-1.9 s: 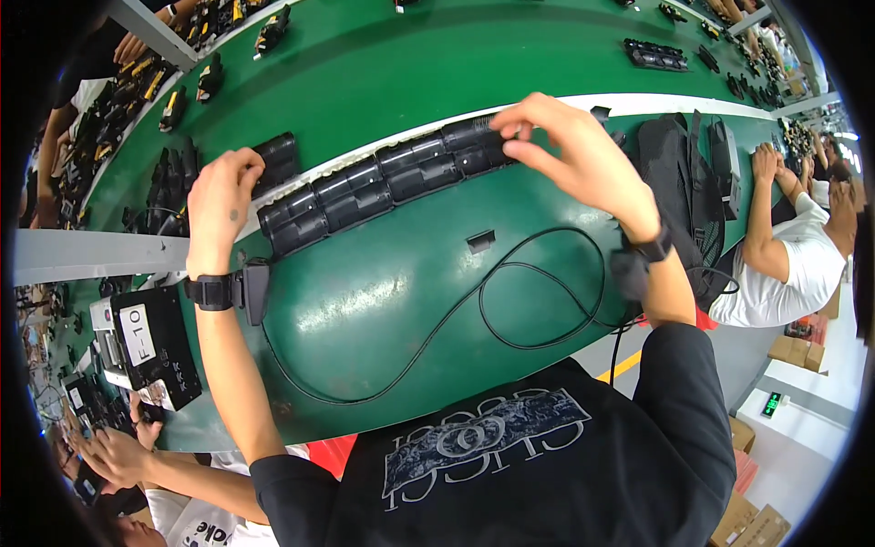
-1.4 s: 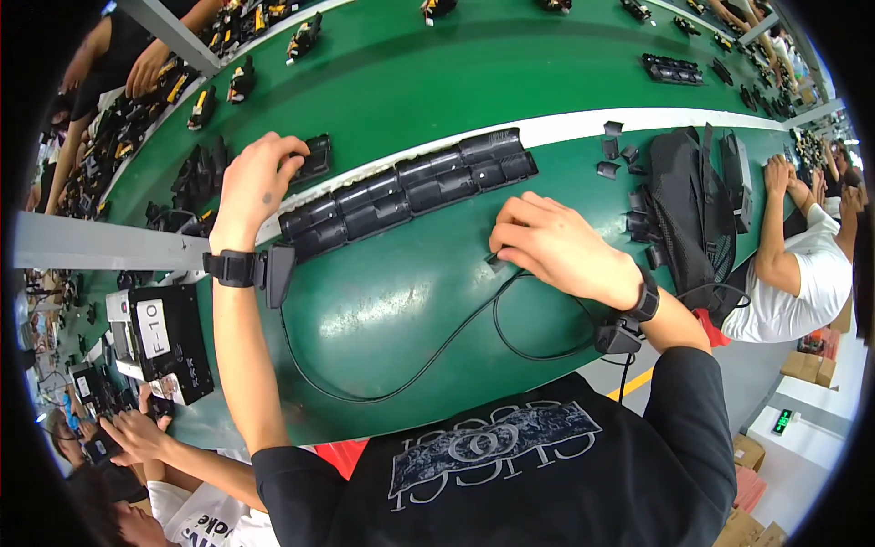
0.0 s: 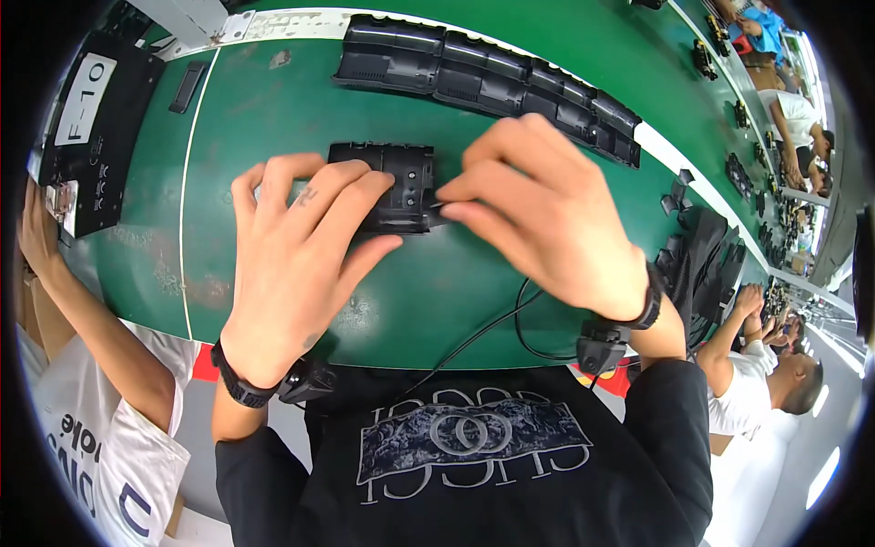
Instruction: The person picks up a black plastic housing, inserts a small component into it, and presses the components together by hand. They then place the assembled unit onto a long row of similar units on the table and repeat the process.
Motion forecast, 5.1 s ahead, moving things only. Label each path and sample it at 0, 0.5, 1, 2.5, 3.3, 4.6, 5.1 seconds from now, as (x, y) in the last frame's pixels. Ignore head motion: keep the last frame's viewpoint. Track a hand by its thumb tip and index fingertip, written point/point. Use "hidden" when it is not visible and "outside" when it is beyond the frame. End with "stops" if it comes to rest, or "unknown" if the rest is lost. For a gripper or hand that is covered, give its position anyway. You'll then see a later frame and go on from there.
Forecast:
black plastic housing: (383, 187) (386, 185) (384, 173) (260, 54) (299, 57) (355, 60) (400, 45)
row of black housings: (489, 77) (489, 77) (489, 77) (489, 77) (489, 77) (509, 96) (532, 86)
black plastic housing: hidden hidden hidden outside (650, 53) hidden hidden
left hand: (378, 243)/(384, 184) (391, 242)/(390, 189) (390, 235)/(396, 181) (248, 108)/(260, 51) (306, 121)/(341, 12) (329, 111)/(373, 44) (381, 82)/(424, 34)
right hand: (466, 211)/(465, 192) (425, 196)/(429, 179) (421, 190)/(436, 179) outside (662, 46)/(658, 39) (589, 167)/(614, 95) (612, 156)/(634, 99)

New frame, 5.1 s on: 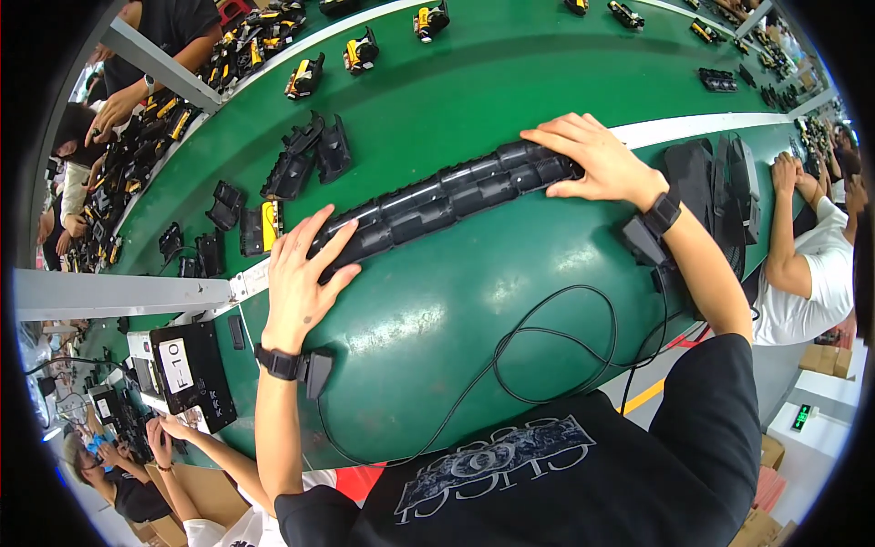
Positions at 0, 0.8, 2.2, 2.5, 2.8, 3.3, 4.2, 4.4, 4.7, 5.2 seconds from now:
black plastic housing: (342, 241) (381, 175) (394, 168) (407, 161) (411, 149) (382, 157) stops
row of black housings: (444, 197) (479, 146) (491, 137) (501, 133) (504, 125) (495, 122) stops
yellow and black assembly: (262, 226) (262, 226) (262, 226) (262, 226) (262, 226) (282, 215) (327, 192) (332, 183) (223, 161) (219, 155)
black plastic housing: hidden hidden hidden hidden hidden hidden (510, 54) (606, 43) (659, 75) (666, 104)
left hand: (350, 270)/(349, 224) (384, 209)/(386, 157) (409, 202)/(425, 162) (417, 198)/(442, 165) (415, 185)/(444, 155) (371, 174)/(373, 132) (324, 213)/(310, 177) (322, 207)/(308, 171) (228, 171)/(216, 141) (224, 160)/(206, 141)
right hand: (547, 193)/(525, 131) (569, 146)/(542, 90) (595, 133)/(582, 90) (598, 133)/(585, 90) (597, 129)/(583, 86) (591, 103)/(583, 59) (500, 38)/(494, 29) (596, 25)/(590, 19) (669, 64)/(657, 56) (673, 98)/(661, 87)

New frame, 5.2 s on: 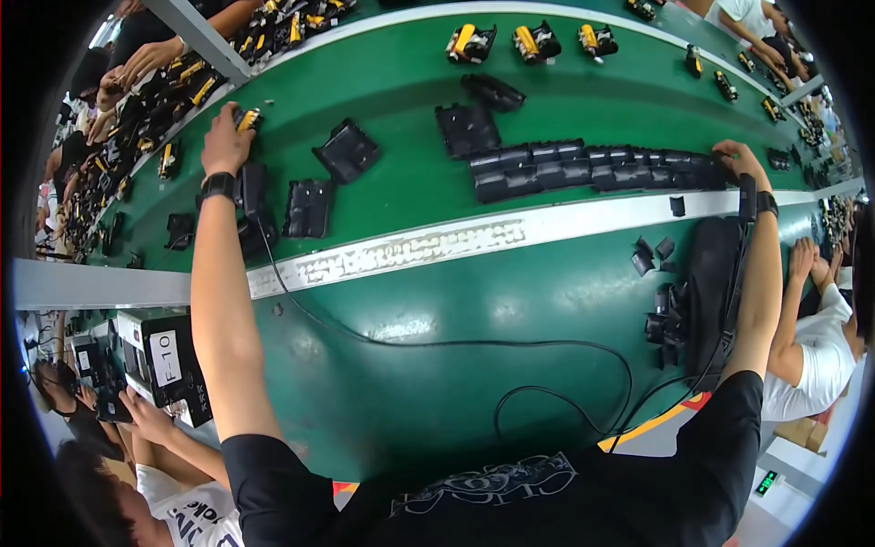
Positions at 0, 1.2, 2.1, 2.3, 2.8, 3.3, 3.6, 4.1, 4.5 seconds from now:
yellow and black assembly: (247, 122) (196, 155) (207, 128) stops
black plastic housing: (719, 168) (736, 181) hidden hidden hidden hidden hidden hidden hidden
black plastic housing: (494, 92) (494, 92) (494, 92) (576, 83) (634, 67) (661, 74) (686, 115) (646, 160) (647, 173)
black plastic housing: (468, 130) (468, 130) (468, 130) (468, 130) (575, 126) (588, 131) (524, 146) (549, 157) (571, 159)
black plastic housing: (346, 150) (346, 150) (404, 138) (400, 125) (429, 126) stops
left hand: (253, 129)/(236, 103) (191, 173)/(179, 161) (411, 149)/(403, 118) (420, 163)/(421, 135) (512, 139)/(536, 122) (547, 139)/(553, 130) (484, 165)/(492, 160) (522, 188)/(518, 176) (545, 193)/(538, 182)
right hand: (727, 164)/(718, 150) (736, 181)/(735, 164) (690, 111)/(690, 96) (544, 93)/(551, 81) (586, 114)/(590, 99) (612, 119)/(621, 109) (635, 152)/(649, 142) (600, 184)/(611, 170) (602, 195)/(608, 181)

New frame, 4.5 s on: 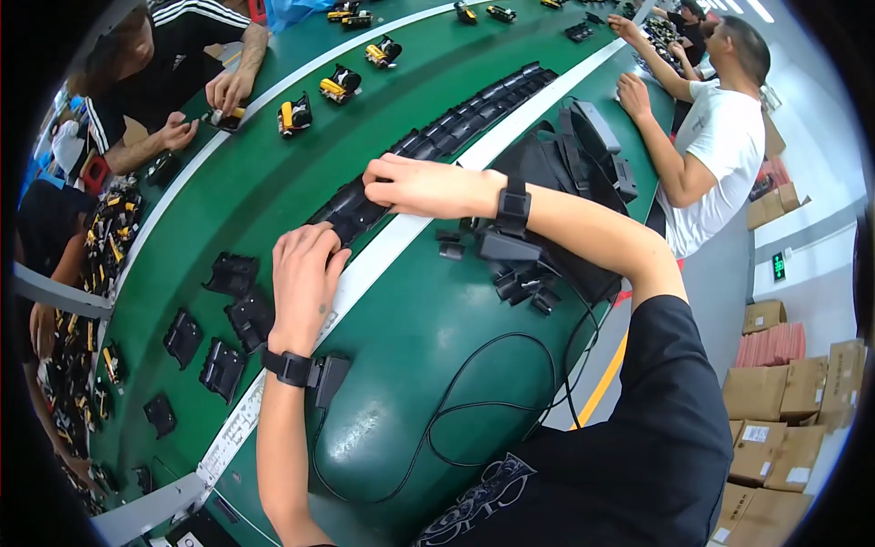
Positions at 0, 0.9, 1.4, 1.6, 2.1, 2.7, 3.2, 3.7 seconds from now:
black plastic housing: (320, 230) (333, 207) (282, 294) (279, 289) (274, 304) (274, 304) hidden hidden
black plastic housing: (231, 273) (231, 273) (231, 273) (231, 273) (240, 260) (248, 260) (267, 288) (287, 298)
black plastic housing: (252, 319) (252, 319) (255, 315) (254, 318) (266, 314) (275, 307) (260, 305) (236, 327)
black plastic housing: (223, 369) (223, 369) (214, 364) (211, 363) (204, 359) (197, 369) (197, 377) (188, 383)
left hand: (347, 251)/(335, 247) (335, 264)/(319, 258) (262, 324)/(253, 318) (264, 321)/(252, 317) (273, 347)/(262, 338) (233, 368)/(226, 347) (277, 335)/(263, 324) (248, 353)/(237, 343)
right hand: (396, 213)/(390, 200) (396, 197)/(404, 178) (341, 272)/(340, 251) (339, 265)/(342, 242) (259, 248)/(267, 232) (282, 229)/(282, 217) (301, 245)/(290, 242) (313, 269)/(305, 266)

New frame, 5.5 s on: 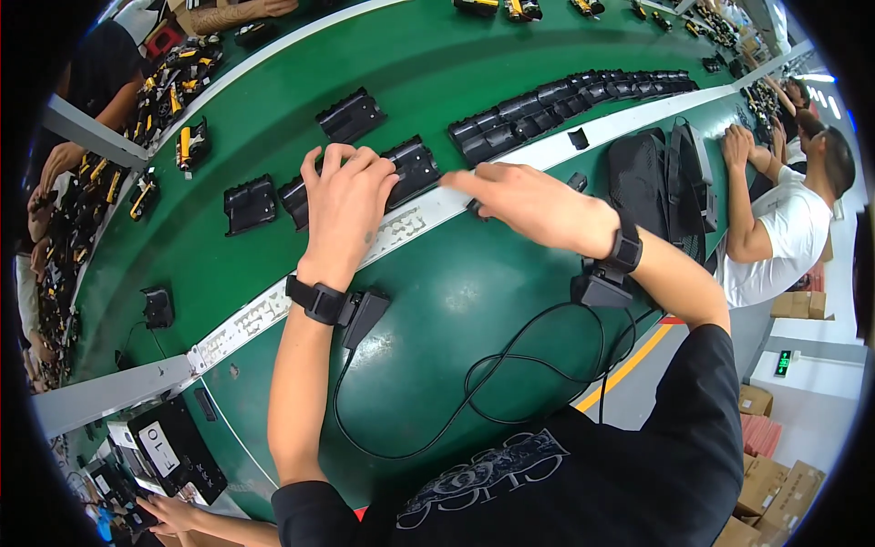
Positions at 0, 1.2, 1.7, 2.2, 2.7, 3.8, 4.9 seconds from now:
black plastic housing: (407, 170) (433, 162) (451, 140) (464, 136) (487, 131) hidden hidden
black plastic housing: (350, 116) (350, 116) (387, 99) (396, 126) (423, 166) (397, 168) (407, 171)
left hand: (389, 177)/(386, 170) (411, 157)/(410, 153) (400, 127)/(399, 112) (386, 144)/(390, 138) (398, 193)/(397, 169) (421, 181)/(405, 154) (434, 170)/(423, 145)
right hand: (490, 215)/(472, 203) (441, 149)/(441, 141) (470, 135)/(465, 128) (483, 124)/(476, 118) (549, 197)/(552, 182) (451, 152)/(450, 145) (450, 141)/(448, 132)

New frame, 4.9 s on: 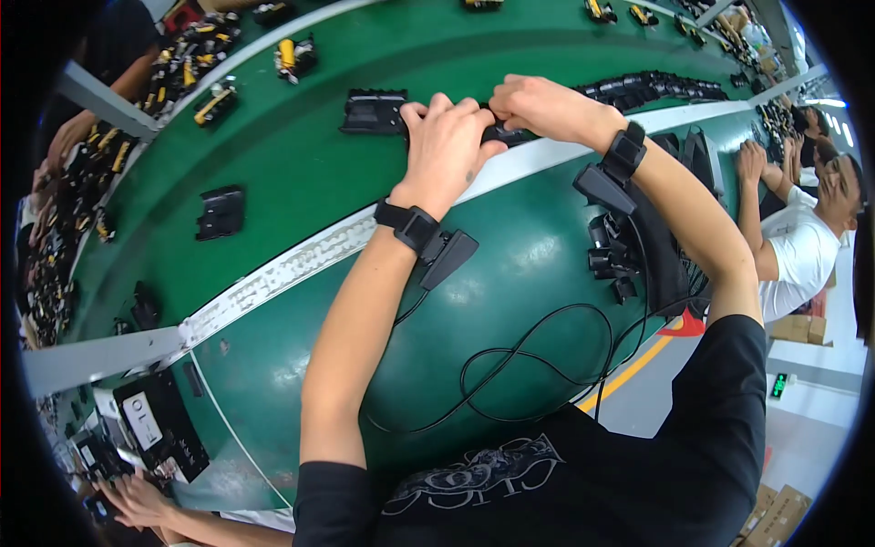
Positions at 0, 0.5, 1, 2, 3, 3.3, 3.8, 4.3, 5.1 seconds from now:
black plastic housing: hidden hidden (454, 128) (369, 239) (400, 241) (396, 251) (390, 252) (391, 251) (434, 151)
black plastic housing: (500, 130) (507, 124) (516, 120) hidden hidden hidden hidden hidden hidden
black plastic housing: (220, 212) (220, 212) (220, 212) (220, 212) (220, 212) (220, 212) (220, 212) (220, 212) (344, 235)
small black plastic insert: hidden hidden (583, 182) (581, 207) (485, 229) hidden hidden hidden hidden
left hand: (495, 150)/(486, 126) (491, 150)/(486, 118) (459, 160)/(453, 131) (405, 255)/(399, 220) (389, 274)/(378, 226) (398, 282)/(381, 233) (400, 278)/(381, 229) (396, 269)/(372, 217) (318, 271)/(332, 243)
right hand: (508, 127)/(509, 118) (519, 126)/(521, 114) (542, 118)/(539, 107) (587, 197)/(579, 184) (486, 232)/(482, 218) (426, 242)/(425, 233) (415, 233)/(412, 224) (410, 237)/(403, 226) (592, 215)/(591, 195)

